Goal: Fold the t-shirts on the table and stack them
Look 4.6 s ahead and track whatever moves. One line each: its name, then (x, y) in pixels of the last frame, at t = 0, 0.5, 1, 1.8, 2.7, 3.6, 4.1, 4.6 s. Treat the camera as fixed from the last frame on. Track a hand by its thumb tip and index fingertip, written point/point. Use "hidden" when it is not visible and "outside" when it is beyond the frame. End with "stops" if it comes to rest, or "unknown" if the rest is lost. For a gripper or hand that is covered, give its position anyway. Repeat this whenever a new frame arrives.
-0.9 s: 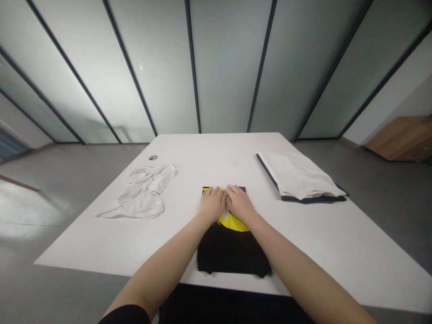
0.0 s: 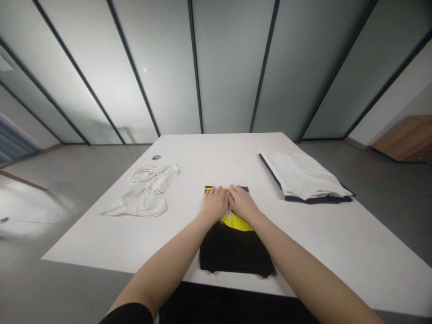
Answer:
black t-shirt with yellow and white print: (233, 223) (233, 223) (232, 223) (233, 222) (231, 220) (234, 211) (233, 203) (234, 196)
left hand: (227, 197)/(226, 190) (225, 195)/(220, 185) (209, 190)/(204, 191) (212, 184)/(207, 190) (212, 182)/(211, 189) (217, 189)/(213, 183) (221, 197)/(221, 197) (224, 202)/(225, 203)
right hand: (230, 196)/(226, 189) (229, 196)/(230, 186) (245, 192)/(247, 190) (243, 192)/(246, 194) (244, 188)/(242, 186) (247, 187)/(245, 184) (244, 195)/(240, 194) (246, 200)/(242, 203)

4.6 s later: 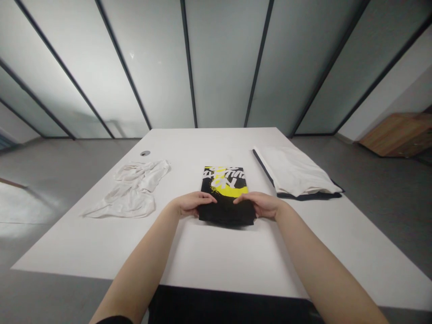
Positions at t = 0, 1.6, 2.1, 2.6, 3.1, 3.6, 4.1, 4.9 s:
black t-shirt with yellow and white print: (225, 193) (224, 189) (222, 195) (226, 231) (227, 225) (225, 224) (218, 207) (216, 204)
left hand: (215, 200)/(217, 202) (228, 218)/(238, 210) (233, 212)/(233, 220) (223, 205)/(227, 205) (217, 199)/(217, 190) (202, 189)/(201, 192) (189, 184)/(186, 178) (227, 206)/(223, 190)
right hand: (238, 198)/(234, 200) (242, 186)/(239, 189) (236, 193)/(238, 181) (237, 224)/(222, 214) (244, 187)/(238, 192) (242, 208)/(236, 204) (241, 192)/(242, 193) (228, 192)/(222, 197)

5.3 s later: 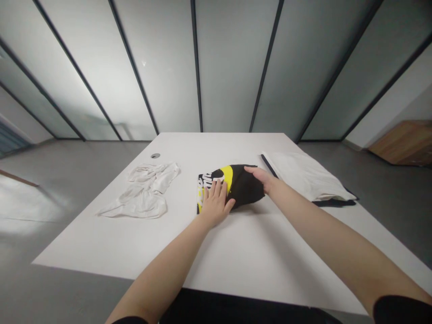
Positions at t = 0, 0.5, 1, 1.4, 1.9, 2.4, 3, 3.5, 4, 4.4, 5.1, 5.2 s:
black t-shirt with yellow and white print: (231, 186) (301, 152) (307, 171) stops
plain white t-shirt: (144, 191) (144, 191) (144, 191) (144, 191) (148, 190) (220, 215) (223, 223) (228, 237) (226, 234) (222, 210) (228, 237) (226, 226)
left hand: (232, 199)/(225, 183) (228, 198)/(226, 192) unknown
right hand: (243, 170)/(233, 175) (323, 151)/(313, 140) (290, 180)/(280, 175) (258, 194)/(256, 191) (261, 191)/(261, 190) (252, 199)/(251, 192) (257, 210)/(256, 206) (255, 231)/(257, 226) (252, 221)/(247, 214) (269, 192)/(270, 186) (268, 200)/(260, 194) (274, 188)/(276, 177)

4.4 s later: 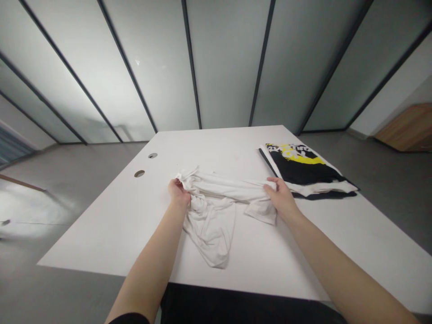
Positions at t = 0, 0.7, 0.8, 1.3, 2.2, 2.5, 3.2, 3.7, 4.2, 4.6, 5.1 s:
plain white t-shirt: (217, 207) (222, 233) (221, 222) (217, 219) (224, 199) (225, 191) (226, 189) (225, 180) stops
left hand: (178, 176)/(181, 175) (194, 185)/(195, 188) (184, 172)/(185, 173) (213, 194)/(212, 194) (206, 200)/(209, 198) (191, 188)/(195, 184) (214, 201)/(213, 201) (194, 187)/(200, 181) (208, 191)/(209, 189) (209, 194)/(209, 189) (200, 185)/(203, 185)
right hand: (264, 186)/(266, 180) (262, 195)/(255, 189) (269, 182)/(272, 170) (237, 216)/(231, 212) (253, 208)/(242, 208) (265, 196)/(263, 194) (247, 201)/(243, 204) (256, 197)/(250, 190) (264, 188)/(262, 187) (252, 198)/(251, 189) (263, 190)/(258, 187)

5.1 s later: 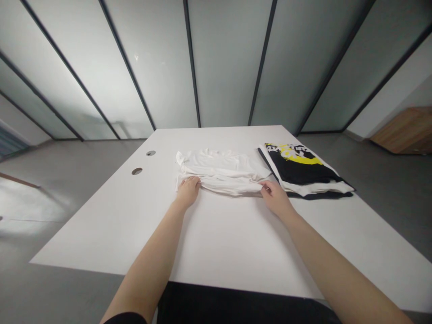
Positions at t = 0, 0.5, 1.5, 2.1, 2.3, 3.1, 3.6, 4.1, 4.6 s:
plain white t-shirt: (224, 176) (224, 175) (225, 173) (225, 174) (226, 175) (228, 207) (227, 206) (226, 226) (222, 215)
left hand: (198, 184)/(201, 184) (198, 182)/(200, 183) (194, 186)/(198, 184) (191, 177)/(192, 178) (197, 177)/(194, 184) (206, 187)/(205, 190) (212, 193)/(210, 182) (221, 201)/(213, 198) (215, 174)/(211, 167)
right hand: (261, 189)/(256, 187) (260, 183)/(257, 184) (263, 184)/(262, 180) (264, 183)/(263, 181) (272, 179)/(269, 180) (252, 196)/(250, 197) (245, 205)/(245, 191) (238, 206)/(244, 211) (222, 176)/(227, 169)

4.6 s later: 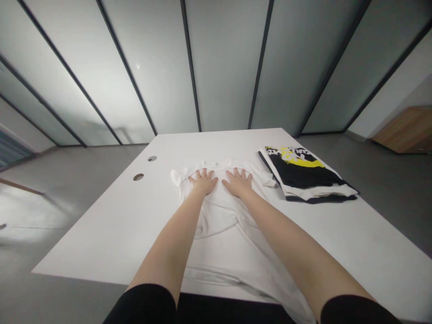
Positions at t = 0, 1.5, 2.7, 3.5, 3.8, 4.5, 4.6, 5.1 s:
plain white t-shirt: (223, 221) (221, 226) (216, 226) (214, 230) (212, 230) (215, 230) (215, 228) (216, 217)
left hand: (216, 178)/(211, 172) (200, 181)/(195, 175) (177, 185)/(169, 184) (151, 189)/(147, 187) (145, 196)/(140, 193) (197, 190)/(192, 184) (199, 186)/(194, 181) (186, 177)/(182, 175)
right hand: (223, 181)/(227, 173) (234, 180)/(240, 172) (242, 176)/(245, 173) (239, 180)/(247, 174) (246, 176)/(247, 175) (227, 185)/(231, 178) (224, 184)/(230, 176) (241, 171)/(243, 169)

